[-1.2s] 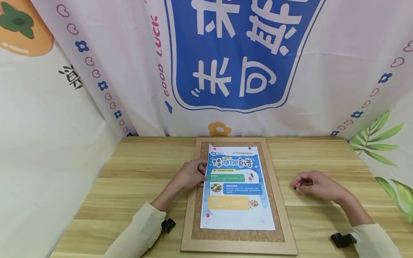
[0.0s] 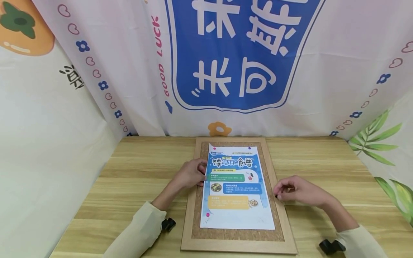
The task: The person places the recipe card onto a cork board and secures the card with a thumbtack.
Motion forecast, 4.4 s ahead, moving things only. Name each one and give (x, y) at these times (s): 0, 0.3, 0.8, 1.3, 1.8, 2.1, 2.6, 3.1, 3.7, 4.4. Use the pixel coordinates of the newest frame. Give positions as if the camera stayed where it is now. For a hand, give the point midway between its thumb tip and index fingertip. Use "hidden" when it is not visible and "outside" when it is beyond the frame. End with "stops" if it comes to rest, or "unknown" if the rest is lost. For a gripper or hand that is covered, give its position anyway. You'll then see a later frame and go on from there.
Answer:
black thumbtack: (276, 196) (272, 200) (266, 208) (263, 215) (261, 218) stops
right hand: (271, 196) (267, 200) (261, 208) (258, 215) (256, 219) (256, 220) (255, 219) (256, 217) stops

